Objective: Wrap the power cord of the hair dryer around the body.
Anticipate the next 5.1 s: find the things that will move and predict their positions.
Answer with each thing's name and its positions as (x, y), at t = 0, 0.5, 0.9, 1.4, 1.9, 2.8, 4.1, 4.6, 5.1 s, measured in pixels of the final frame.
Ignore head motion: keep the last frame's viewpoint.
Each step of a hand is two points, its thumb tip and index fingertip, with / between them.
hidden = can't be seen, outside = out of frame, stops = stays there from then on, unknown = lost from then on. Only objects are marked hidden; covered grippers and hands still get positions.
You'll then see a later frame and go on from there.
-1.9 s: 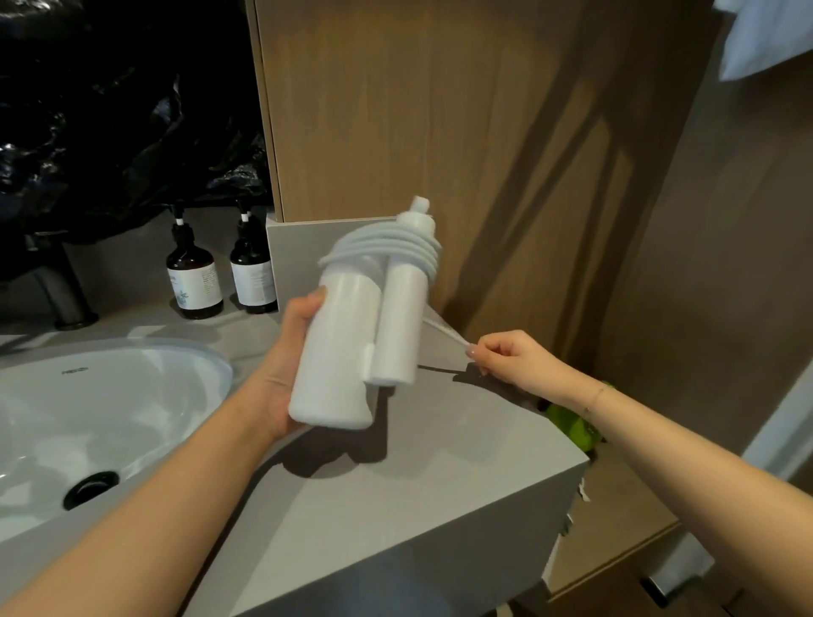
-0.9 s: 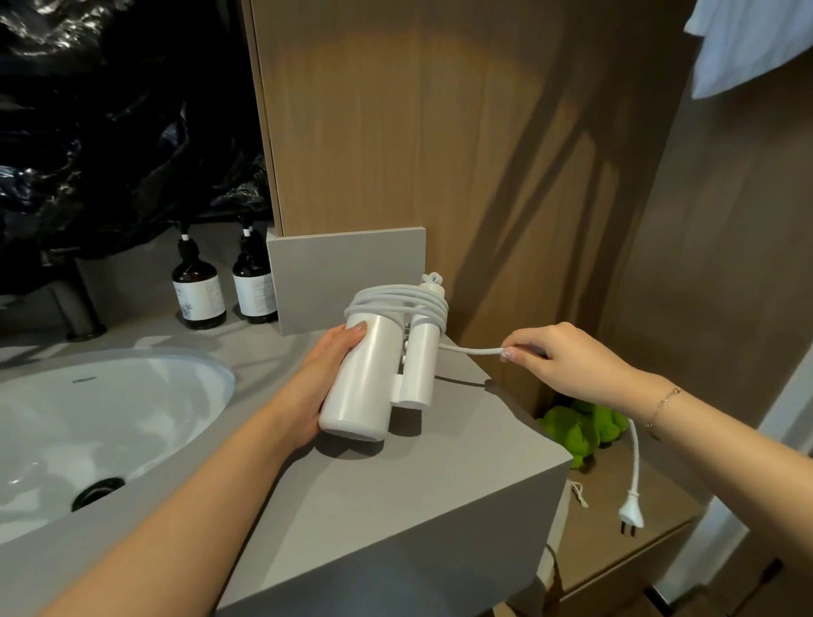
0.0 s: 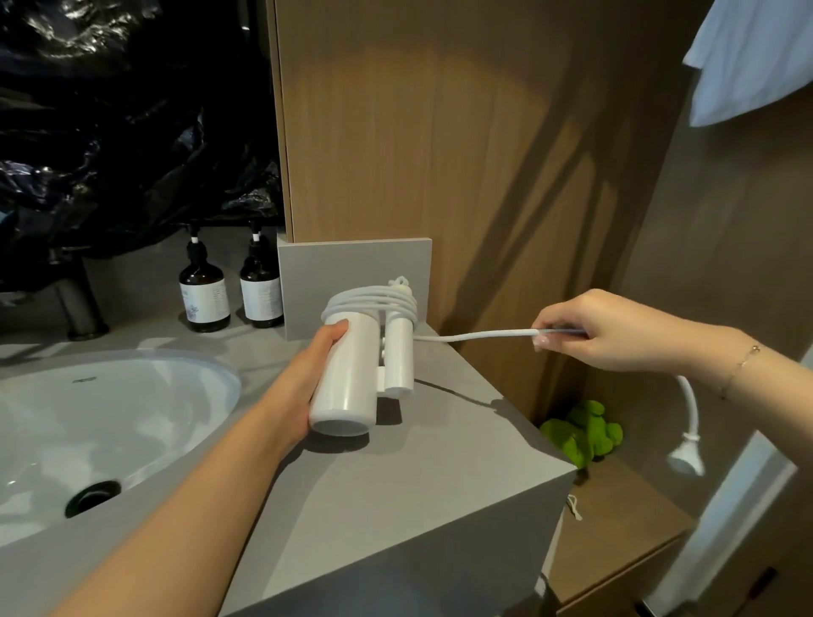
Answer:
white hair dryer with cord: (363, 357) (385, 383) (396, 397) (420, 428) (407, 384) (361, 342) (366, 368) (366, 365) (368, 375)
left hand: (351, 323)/(363, 342) (382, 343)/(378, 358) (400, 359)/(385, 370) (422, 390)/(423, 368) (397, 358)/(400, 367) (358, 331)/(325, 286) (363, 403)/(379, 337) (365, 399)/(378, 331) (361, 404)/(380, 342)
right hand: (532, 341)/(531, 352) (464, 304)/(456, 293) (384, 306)/(393, 308) (397, 336)/(425, 334) (448, 359)/(453, 360) (424, 338)/(425, 327) (436, 326)/(414, 333) (428, 339)/(428, 320) (424, 340)/(424, 328)

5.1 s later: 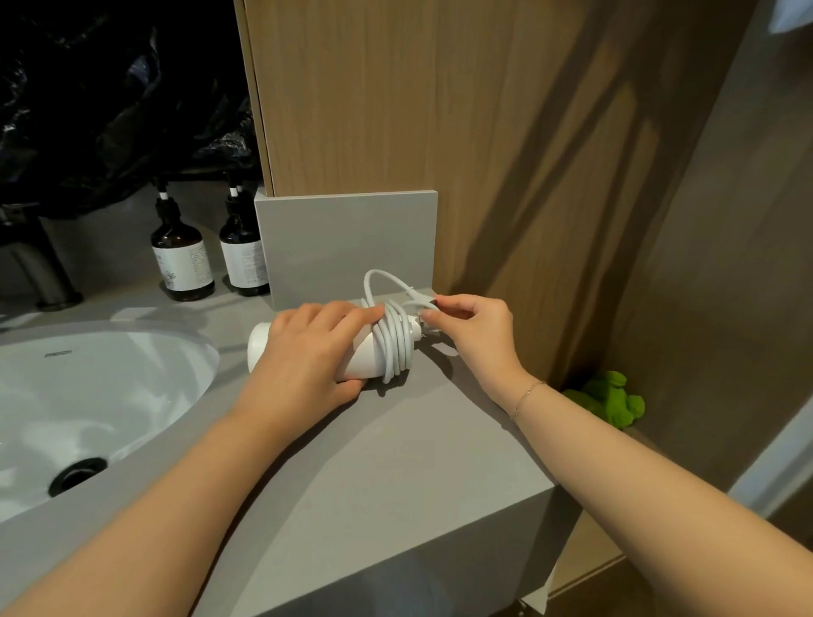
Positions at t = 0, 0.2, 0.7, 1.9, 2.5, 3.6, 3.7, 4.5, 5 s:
white hair dryer with cord: (361, 350) (358, 352) (341, 361) (335, 353) (340, 355) (333, 352) (329, 350) (323, 362) (335, 348)
left hand: (353, 383)/(374, 312) (368, 376)/(371, 323) (416, 321)/(427, 301) (416, 309)/(428, 313) (418, 309)/(423, 307) (435, 296)/(421, 316) (430, 300)/(414, 317) (404, 292)/(399, 301) (368, 381)/(365, 295)
right hand: (426, 309)/(427, 295) (427, 313)/(429, 300) (429, 319)/(425, 305) (424, 323)/(418, 329) (420, 316)/(420, 334) (428, 318)/(422, 322) (427, 322)/(423, 324) (400, 306)/(420, 325) (405, 322)/(431, 346)

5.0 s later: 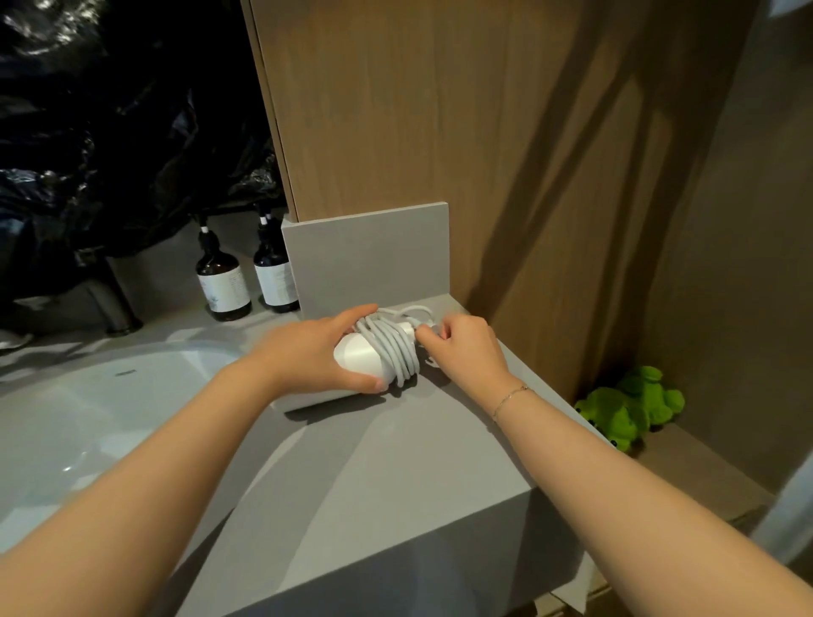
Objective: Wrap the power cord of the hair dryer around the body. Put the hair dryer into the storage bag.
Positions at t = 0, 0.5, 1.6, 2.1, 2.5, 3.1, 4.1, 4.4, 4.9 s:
white hair dryer with cord: (360, 356) (362, 343) (379, 340) (376, 325) stops
beige drawstring storage bag: (578, 588) (578, 588) (578, 588) (578, 588) (578, 588) (578, 588) (578, 588) (674, 548) (811, 614)
left hand: (388, 384)/(383, 305) (384, 360)/(355, 301) (377, 361)/(359, 330) (385, 401)/(385, 363) (529, 478)/(524, 420) (696, 582)/(687, 535) (590, 573)/(596, 570) (666, 615)/(671, 606) outside
right hand: (421, 328)/(447, 349) (439, 340)/(462, 370) (425, 364)/(434, 366) (459, 390)/(448, 357) (613, 492)/(588, 438) (790, 598)/(754, 543) (688, 585)/(675, 570) (662, 556)/(664, 568) (737, 574)/(739, 595)

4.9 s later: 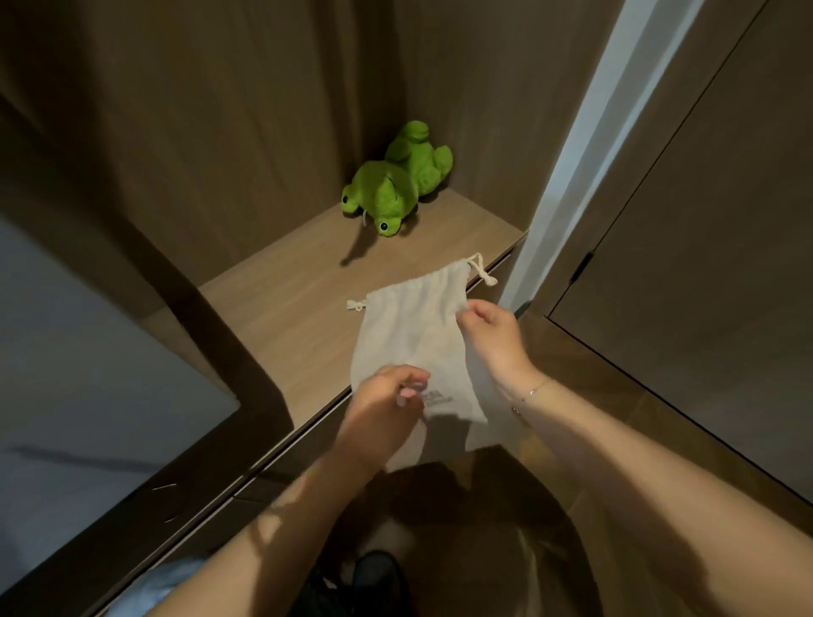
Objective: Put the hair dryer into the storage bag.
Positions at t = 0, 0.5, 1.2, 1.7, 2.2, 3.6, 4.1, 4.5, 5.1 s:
left hand: (417, 391)/(434, 383) (417, 277)/(410, 257) unknown
right hand: (460, 316)/(462, 335) (577, 244)/(538, 272) unknown

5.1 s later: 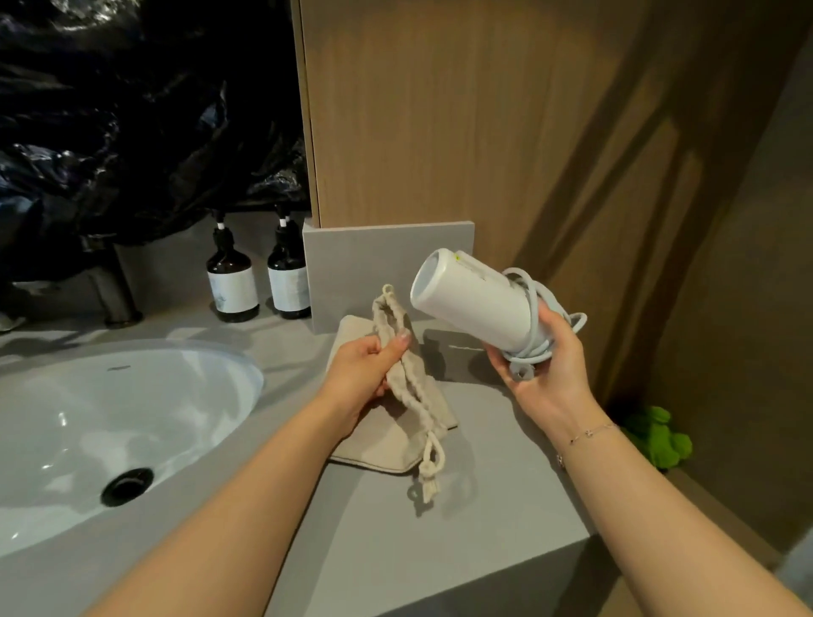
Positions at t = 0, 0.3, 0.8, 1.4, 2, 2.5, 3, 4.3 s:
white hair dryer with cord: (486, 305) (501, 302) (504, 342) (444, 338) (402, 305) (408, 321) (385, 317) (392, 291)
beige drawstring storage bag: (394, 407) (395, 409) (390, 412) (382, 405) (381, 365) (403, 348) (383, 341) (408, 335)
left hand: (407, 334)/(398, 362) (391, 360)/(408, 364) (402, 341)/(396, 352) (386, 286)/(383, 313) (371, 255)/(402, 265) (380, 272)/(370, 291) (341, 261)/(353, 287) (371, 288)/(341, 298)
right hand: (531, 304)/(523, 301) (548, 299)/(539, 299) (529, 330)/(567, 271) (464, 369)/(513, 277) (415, 353)/(454, 254) (438, 360)/(403, 277) (432, 339)/(392, 277) (450, 307)/(444, 284)

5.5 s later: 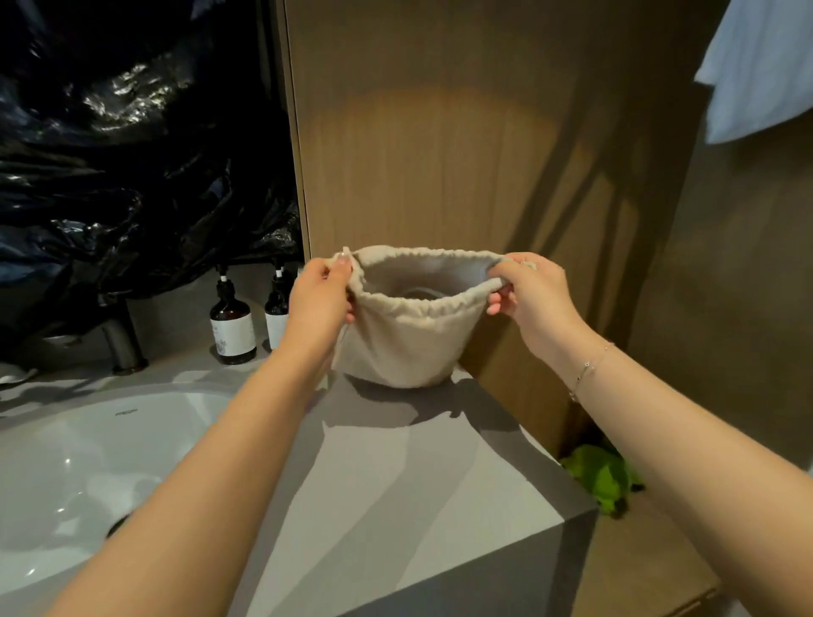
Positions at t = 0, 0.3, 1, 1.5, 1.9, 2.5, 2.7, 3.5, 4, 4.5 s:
beige drawstring storage bag: (409, 328) (399, 311) (381, 347) (369, 362) (374, 373) (388, 415) (391, 423) (412, 424) (409, 425) (391, 418)
left hand: (342, 254)/(349, 277) (323, 167)/(337, 185) (238, 184)/(257, 179) (216, 210)/(204, 220) (307, 274)/(301, 244) (329, 304)/(280, 332) (302, 313)/(250, 342) (346, 285)/(363, 291) (323, 332)/(305, 352) (353, 349)/(344, 349)
right hand: (491, 270)/(485, 264) (505, 197)/(489, 197) (506, 221)/(487, 229) (473, 214)/(491, 225) (499, 201)/(497, 212) (452, 296)/(459, 298) (472, 314)/(471, 311) (446, 363)/(493, 379) (458, 317)/(503, 344) (417, 382)/(411, 350)

